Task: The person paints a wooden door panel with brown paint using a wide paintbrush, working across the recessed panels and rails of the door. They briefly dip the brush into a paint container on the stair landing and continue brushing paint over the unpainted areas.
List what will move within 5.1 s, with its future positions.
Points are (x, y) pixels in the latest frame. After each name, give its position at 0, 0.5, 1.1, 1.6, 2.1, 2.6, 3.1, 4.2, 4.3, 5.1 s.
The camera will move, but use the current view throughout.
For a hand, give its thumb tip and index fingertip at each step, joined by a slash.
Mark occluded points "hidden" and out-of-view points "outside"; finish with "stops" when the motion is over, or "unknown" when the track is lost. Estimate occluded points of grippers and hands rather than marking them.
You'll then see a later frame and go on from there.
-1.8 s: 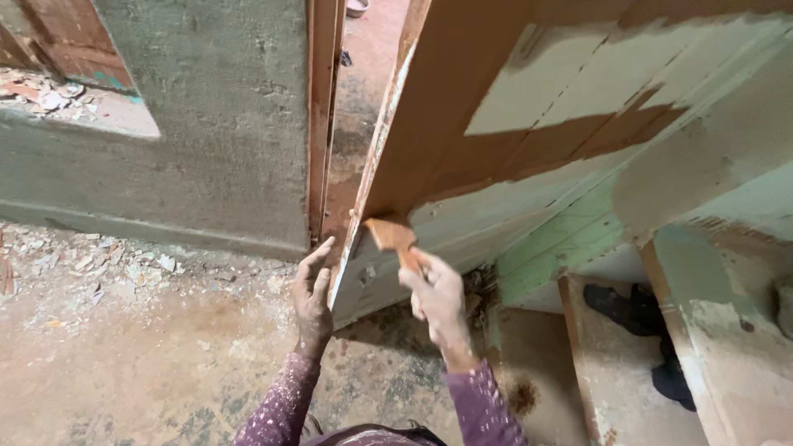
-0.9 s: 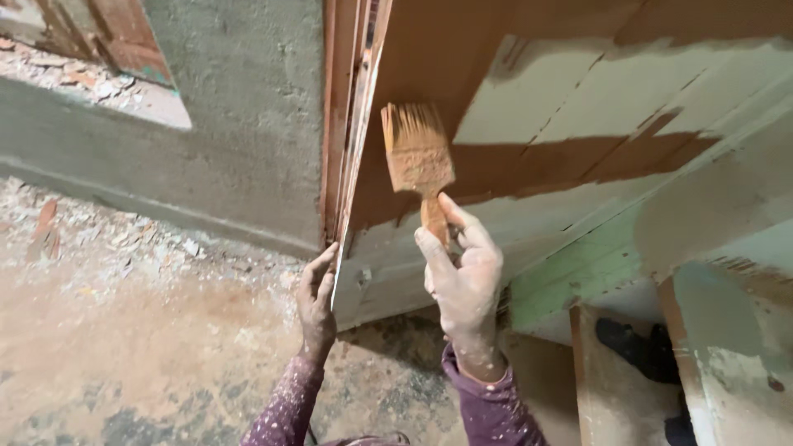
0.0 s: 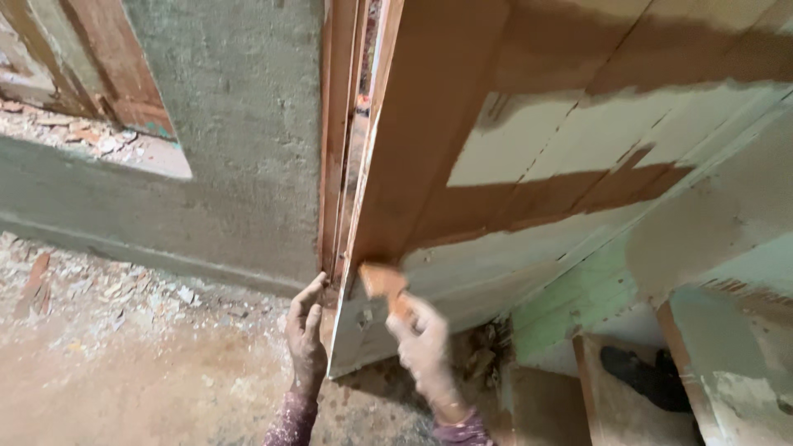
wide wooden paintbrush: (388, 286) (386, 308) (392, 300) (423, 222) (472, 113) (502, 121) (404, 246) (423, 236) (395, 282) (425, 210)
left hand: (317, 304)/(318, 282) (325, 291)/(329, 267) (327, 285)/(333, 264) (331, 286)/(337, 265) (335, 290)/(340, 269) (338, 268)/(344, 241) (324, 269)/(332, 241) (324, 276)/(331, 246) (321, 275)/(327, 247) (328, 276)/(335, 250)
right hand: (388, 318)/(397, 294) (389, 329)/(399, 305) (392, 331)/(404, 308) (424, 278)/(437, 247) (471, 197)/(486, 161) (500, 220)/(520, 178) (403, 294)/(417, 266) (420, 276)/(435, 249) (395, 309)/(409, 288) (427, 277)/(440, 249)

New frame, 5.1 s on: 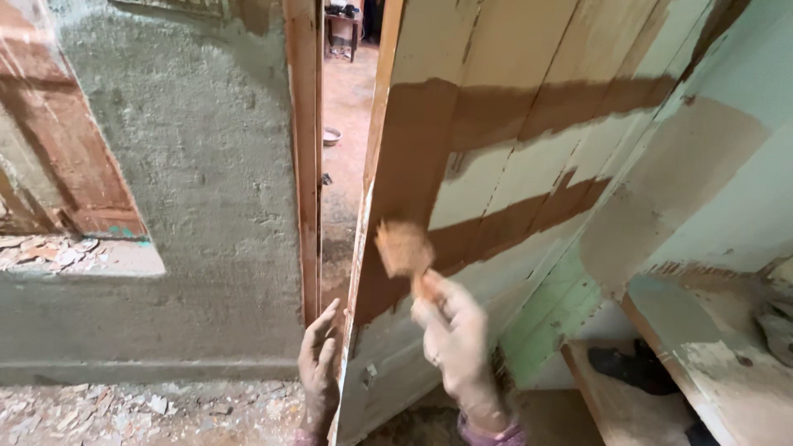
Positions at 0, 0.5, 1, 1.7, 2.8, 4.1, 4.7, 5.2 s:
wide wooden paintbrush: (409, 255) (386, 357) (393, 314) (386, 361) (467, 216) (460, 160) (463, 166) (454, 184)
left hand: (330, 338)/(331, 311) (326, 306)/(324, 271) (336, 311)/(335, 272) (333, 306)/(333, 267) (381, 331)/(355, 290) (429, 323)/(395, 274) (421, 326)/(387, 283) (421, 324)/(394, 282)
right hand: (425, 315)/(430, 287) (403, 387)/(399, 354) (402, 352)/(405, 325) (400, 382)/(398, 353) (471, 274)/(481, 240) (470, 237)/(476, 203) (473, 241)/(480, 210) (470, 255)/(470, 222)

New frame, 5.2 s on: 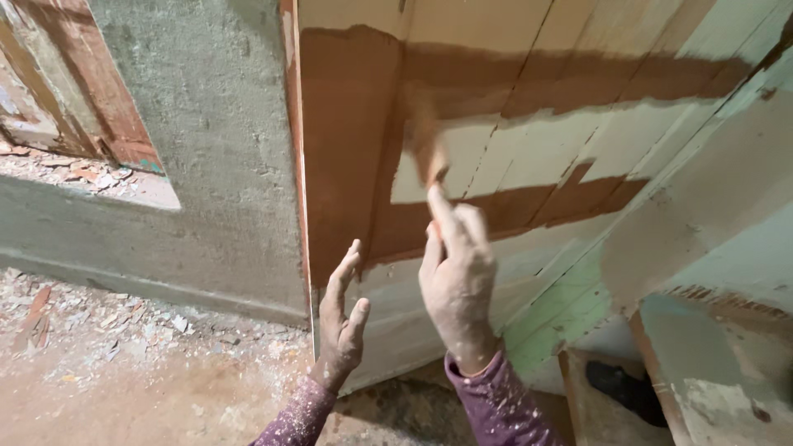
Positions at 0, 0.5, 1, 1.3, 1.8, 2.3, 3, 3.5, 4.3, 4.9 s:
wide wooden paintbrush: (430, 159) (416, 203) (388, 248) (405, 191) (424, 155) (419, 225) (408, 269) (433, 241) (448, 278) (459, 261)
left hand: (368, 298)/(356, 252) (368, 302)/(355, 254) (361, 303)/(349, 257) (367, 309)/(357, 260) (363, 311)/(353, 269) (348, 326)/(341, 292) (358, 326)/(355, 295) (378, 326)/(373, 296) (386, 323)/(379, 294) (394, 323)/(386, 293)
right hand: (436, 238)/(439, 202) (427, 252)/(436, 213) (408, 279)/(403, 256) (417, 246)/(418, 217) (433, 239)/(449, 207) (422, 283)/(430, 260) (415, 302)/(417, 288) (437, 283)/(443, 265) (457, 284)/(457, 284) (468, 277)/(470, 273)

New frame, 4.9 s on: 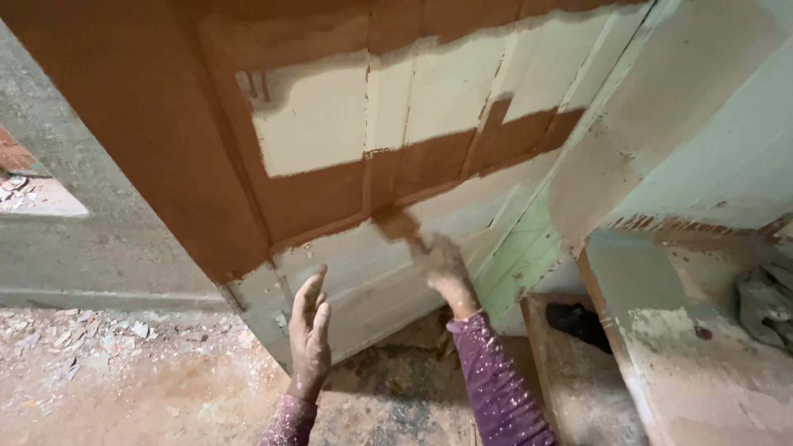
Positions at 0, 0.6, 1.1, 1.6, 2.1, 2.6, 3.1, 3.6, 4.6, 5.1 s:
wide wooden paintbrush: (399, 225) (412, 242) (360, 268) (352, 262) (326, 273) (333, 270) (331, 274) (310, 290) (356, 259) (387, 238)
left hand: (326, 303)/(317, 272) (322, 313)/(312, 284) (266, 330)/(257, 302) (224, 327)/(218, 298) (201, 316)/(201, 285) (199, 312)/(201, 281) (200, 319)/(201, 288) (206, 319)/(203, 290) (234, 320)/(218, 292) (239, 325)/(221, 297)
right hand: (409, 240)/(413, 236) (417, 286)/(426, 262) (366, 309)/(372, 289) (360, 305)/(362, 293) (333, 313)/(338, 294) (343, 308)/(347, 294) (342, 308)/(347, 300) (341, 321)/(340, 295) (382, 299)/(378, 278) (397, 269)/(397, 258)

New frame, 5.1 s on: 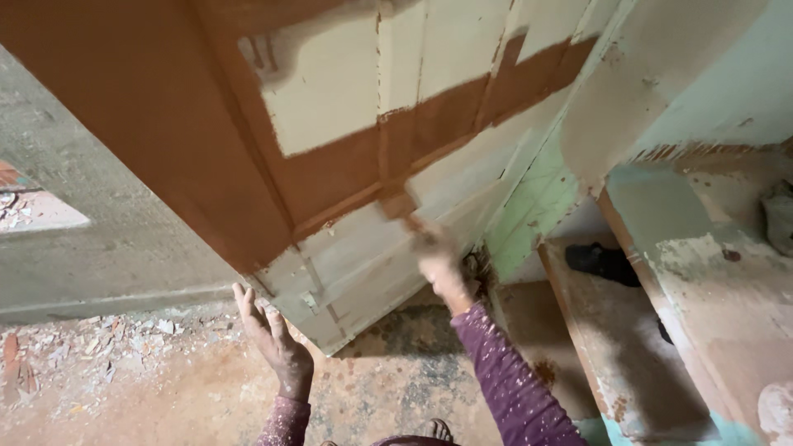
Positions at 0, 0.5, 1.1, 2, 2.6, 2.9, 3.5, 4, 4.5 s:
wide wooden paintbrush: (400, 204) (423, 196) (372, 220) (442, 180) (434, 179) (417, 154) (429, 184) (438, 135) (427, 186)
left hand: (274, 313)/(248, 287) (269, 313)/(243, 288) (264, 319)/(236, 294) (269, 326)/(242, 299) (266, 330)/(238, 306) (272, 328)/(246, 305) (291, 324)/(269, 296) (302, 320)/(280, 290) (314, 316)/(290, 286)
right hand: (416, 234)/(413, 223) (424, 227)/(422, 232) (381, 264)/(381, 255) (450, 204)/(447, 209) (443, 209)/(448, 195) (443, 198)/(443, 181) (447, 197)/(448, 181) (459, 174)/(459, 156) (457, 208)/(449, 195)

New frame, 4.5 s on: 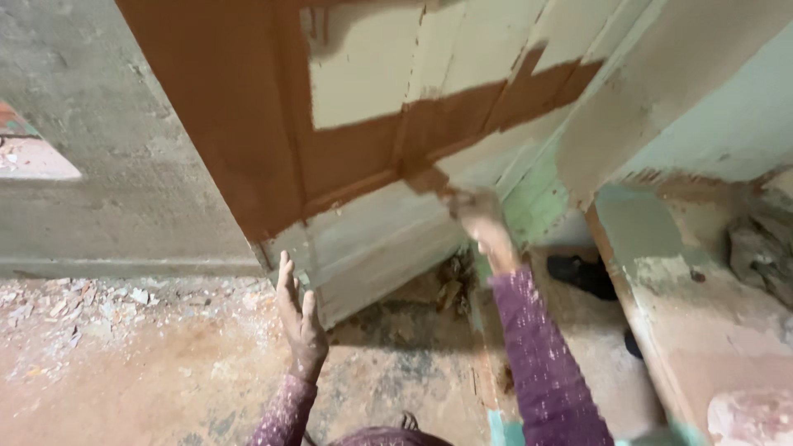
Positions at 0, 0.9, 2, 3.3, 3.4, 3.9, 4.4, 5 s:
wide wooden paintbrush: (430, 181) (375, 169) (324, 176) (322, 212) (318, 263) (308, 228) (319, 173) (481, 391)
left hand: (310, 292)/(288, 261) (311, 297)/(288, 268) (286, 292)/(267, 266) (261, 268)/(262, 239) (257, 266)/(258, 236) (251, 266)/(256, 233) (251, 274)/(251, 242) (351, 362)/(345, 325)
right hand: (456, 205)/(449, 193) (398, 217)/(395, 199) (351, 237)/(355, 207) (340, 258)/(346, 232) (327, 280)/(335, 258) (320, 269)/(330, 238) (341, 226)/(345, 194) (468, 435)/(490, 414)

